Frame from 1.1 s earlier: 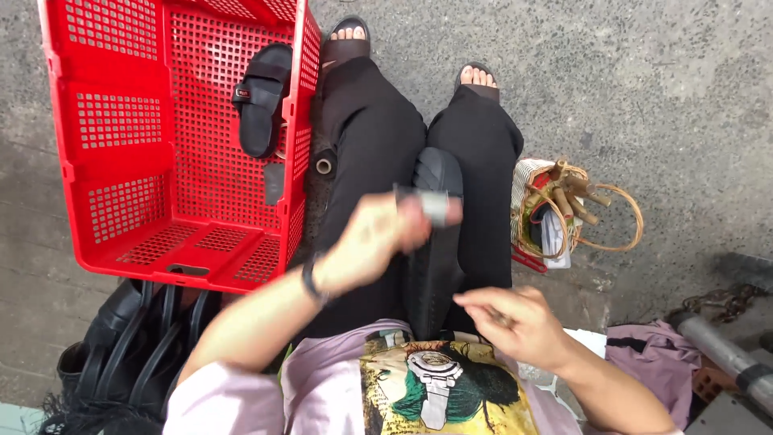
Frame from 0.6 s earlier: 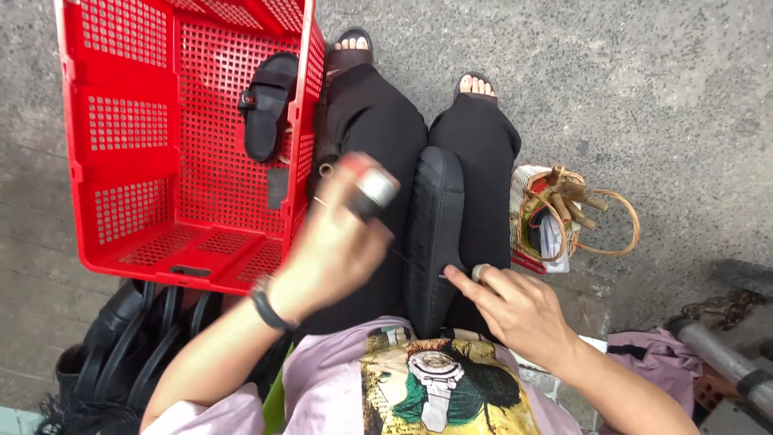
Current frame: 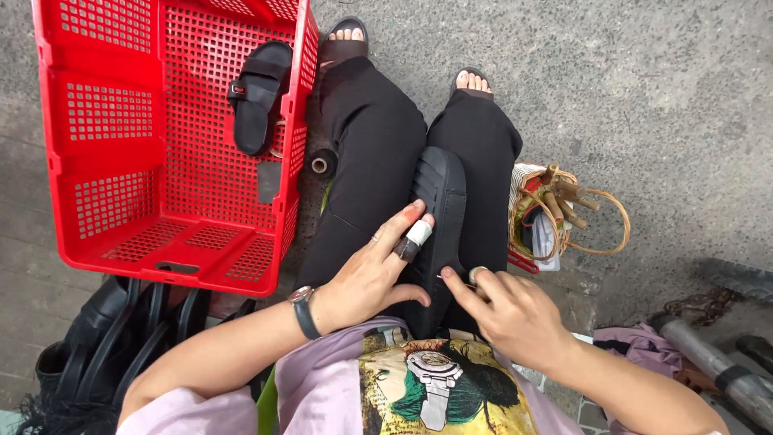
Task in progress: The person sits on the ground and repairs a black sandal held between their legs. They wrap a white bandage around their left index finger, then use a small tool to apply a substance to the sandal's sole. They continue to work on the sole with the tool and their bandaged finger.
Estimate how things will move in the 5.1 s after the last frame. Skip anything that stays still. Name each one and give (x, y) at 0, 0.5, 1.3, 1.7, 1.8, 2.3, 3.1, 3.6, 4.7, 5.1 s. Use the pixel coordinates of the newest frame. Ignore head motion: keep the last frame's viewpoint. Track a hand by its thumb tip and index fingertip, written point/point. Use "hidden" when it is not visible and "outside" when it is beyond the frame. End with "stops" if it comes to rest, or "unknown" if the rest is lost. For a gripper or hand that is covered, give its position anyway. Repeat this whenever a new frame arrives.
small wooden-handled stitching awl: (471, 286) (454, 290) (473, 310) (628, 252) (612, 260) (498, 314) (472, 282) (448, 270) (473, 308) (626, 244)
thin black thread: (356, 230) (356, 245) (355, 275) (484, 271) (483, 266) hidden hidden (339, 233) (351, 265) (353, 267)
left hand: (431, 300)/(430, 219) (408, 314)/(412, 303) (439, 298)/(418, 315) (430, 314)/(405, 286) (422, 302)/(393, 285) (425, 198)/(426, 230) (429, 300)/(425, 216) (433, 296)/(428, 210) (449, 294)/(434, 299) (436, 317)/(405, 299)
right hand: (490, 293)/(447, 274) (445, 298)/(444, 274) (487, 317)/(471, 298) (628, 244)/(639, 225) (583, 259)/(579, 235) (469, 305)/(457, 294) (482, 283)/(448, 267) (459, 279)/(440, 262) (496, 309)/(476, 294) (626, 243)/(616, 231)

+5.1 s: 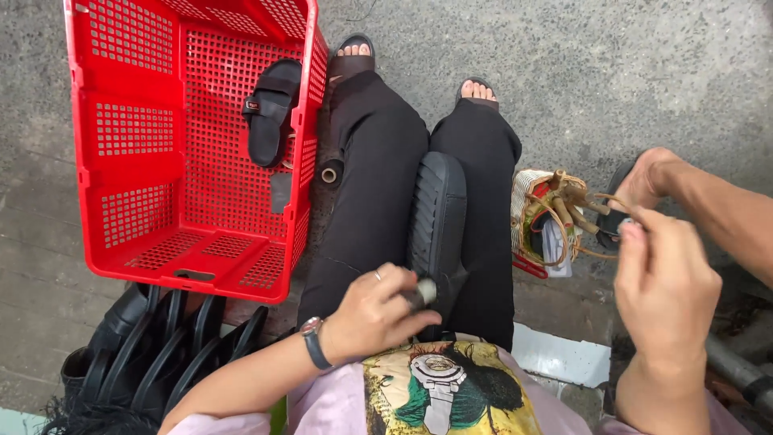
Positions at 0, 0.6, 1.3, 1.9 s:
small wooden-handled stitching awl: (624, 239) (502, 303) (473, 273) (453, 266)
thin black thread: (356, 266) (356, 249) (356, 229) hidden
left hand: (438, 315)/(407, 297) (415, 194)/(438, 209) (430, 289)/(426, 210) (427, 293)/(401, 274)
right hand: (624, 238)/(614, 227) (472, 296)/(462, 284) (483, 273)/(450, 259) (455, 276)/(447, 258)

